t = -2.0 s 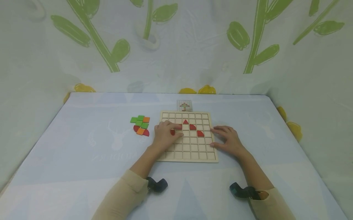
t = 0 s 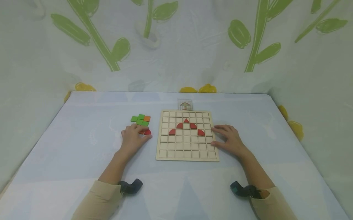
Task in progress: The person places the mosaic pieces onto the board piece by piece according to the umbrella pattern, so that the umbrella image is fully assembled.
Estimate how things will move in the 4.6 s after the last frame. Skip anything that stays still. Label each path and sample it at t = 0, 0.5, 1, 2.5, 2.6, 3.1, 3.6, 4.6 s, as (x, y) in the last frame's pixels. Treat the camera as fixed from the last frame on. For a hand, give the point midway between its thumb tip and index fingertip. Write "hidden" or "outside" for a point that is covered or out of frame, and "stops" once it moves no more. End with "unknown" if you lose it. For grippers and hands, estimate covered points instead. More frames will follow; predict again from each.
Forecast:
red quarter-circle mosaic piece: (147, 132) (155, 135) (156, 134) (180, 148) (182, 150) (185, 153) stops
left hand: (149, 133) (152, 134) (153, 136) (178, 150) (180, 152) (184, 155) stops

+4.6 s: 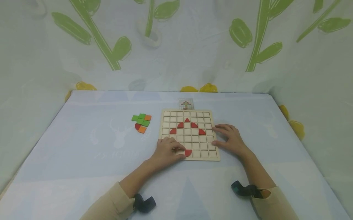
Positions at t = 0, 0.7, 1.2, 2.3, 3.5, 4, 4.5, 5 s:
red quarter-circle mosaic piece: (137, 126) (137, 126) (137, 126) (137, 126) (135, 133) (138, 137) (141, 138) (148, 140)
left hand: (185, 154) (174, 146) (164, 141) (137, 129) (134, 134) (137, 138) (140, 140) (148, 143)

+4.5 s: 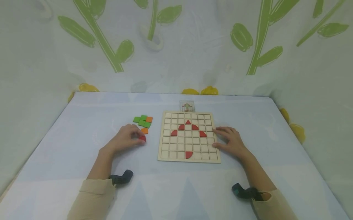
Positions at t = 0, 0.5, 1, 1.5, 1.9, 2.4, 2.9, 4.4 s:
red quarter-circle mosaic piece: (142, 139) (150, 141) (157, 146) (167, 153) (175, 155) (180, 156) stops
left hand: (142, 141) (149, 144) (158, 149) (168, 155) (175, 157) (181, 158) (182, 156) (179, 153)

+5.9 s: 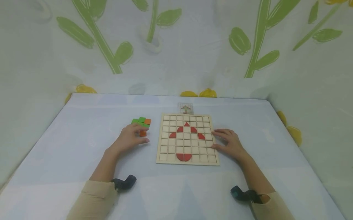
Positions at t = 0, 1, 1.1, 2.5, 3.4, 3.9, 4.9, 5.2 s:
orange square mosaic piece: (143, 133) (145, 134) (145, 134) (166, 133) (185, 135) stops
left hand: (147, 136) (141, 135) (141, 135) (163, 135) (183, 136) (185, 137) (176, 132) (168, 130)

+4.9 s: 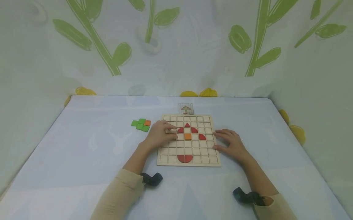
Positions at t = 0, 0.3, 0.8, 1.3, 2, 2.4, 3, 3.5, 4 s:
orange square mosaic piece: (147, 123) (147, 123) (147, 123) (148, 123) (151, 127) (154, 129) (161, 132) (170, 136) (179, 143)
left hand: (176, 133) (168, 131) (153, 125) (149, 123) (150, 126) (152, 128) (160, 133) (170, 139) (179, 146)

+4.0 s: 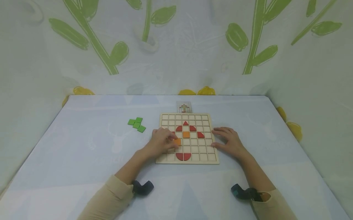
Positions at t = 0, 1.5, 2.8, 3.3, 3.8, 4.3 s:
orange square mosaic piece: (178, 142) (187, 149) stops
left hand: (177, 144) (184, 149) (166, 134) (153, 129) (143, 128) (140, 129)

